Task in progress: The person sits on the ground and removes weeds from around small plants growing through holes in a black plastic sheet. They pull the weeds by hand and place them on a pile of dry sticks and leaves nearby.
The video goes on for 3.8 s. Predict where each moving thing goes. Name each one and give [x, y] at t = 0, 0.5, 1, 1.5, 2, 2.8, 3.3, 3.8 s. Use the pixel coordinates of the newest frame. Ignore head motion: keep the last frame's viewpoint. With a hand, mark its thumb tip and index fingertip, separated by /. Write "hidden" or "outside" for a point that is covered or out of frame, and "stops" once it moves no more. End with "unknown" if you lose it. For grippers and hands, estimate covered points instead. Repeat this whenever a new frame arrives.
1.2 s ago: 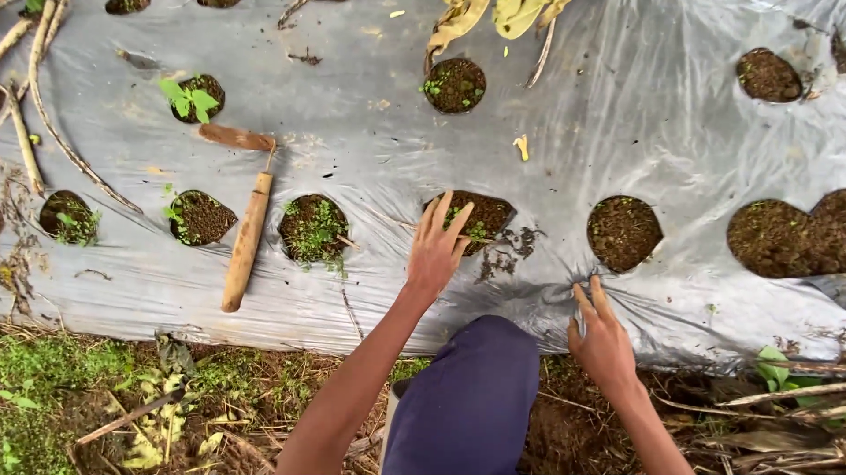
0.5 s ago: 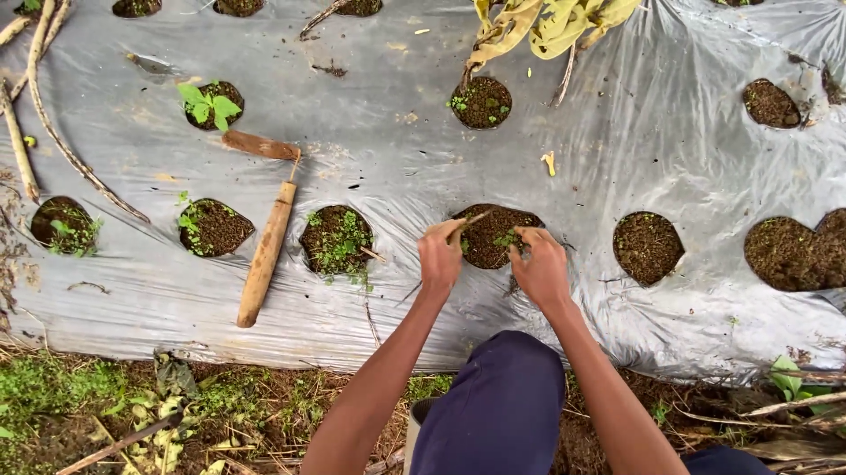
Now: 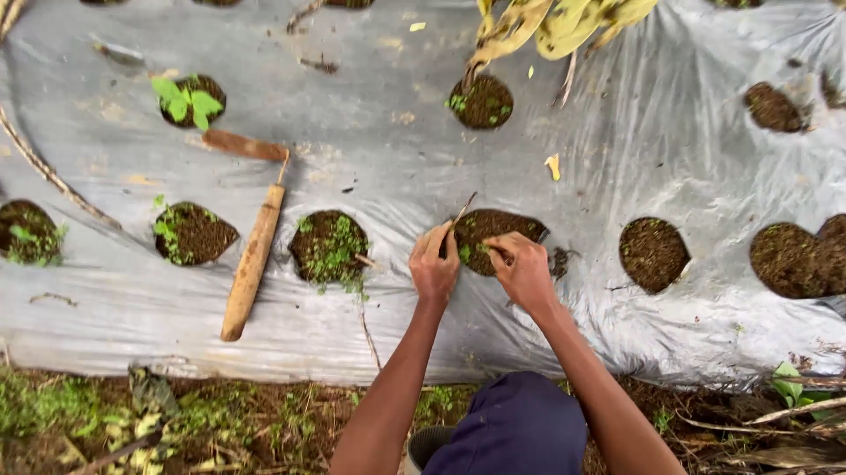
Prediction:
small bunch of green weeds: [484, 247] [484, 236] [517, 264] [552, 294] [828, 458] hidden hidden hidden
small yellow leaf scrap: [553, 166] [553, 166] [553, 166] [553, 166] [553, 166] [553, 166] [553, 166] [594, 231]
left hand: [450, 234]/[450, 225] [448, 234]/[450, 226] [449, 233]/[450, 226] [458, 234]/[464, 227] [762, 417]/[776, 419] [589, 288]/[595, 282] [538, 264]/[536, 250] [528, 261]/[528, 251]
right hand: [487, 254]/[483, 245] [492, 238]/[488, 232] [468, 227]/[469, 223] [550, 289]/[552, 282] [831, 468]/[835, 455] [665, 333]/[663, 319] [557, 214]/[556, 202] [595, 236]/[604, 223]

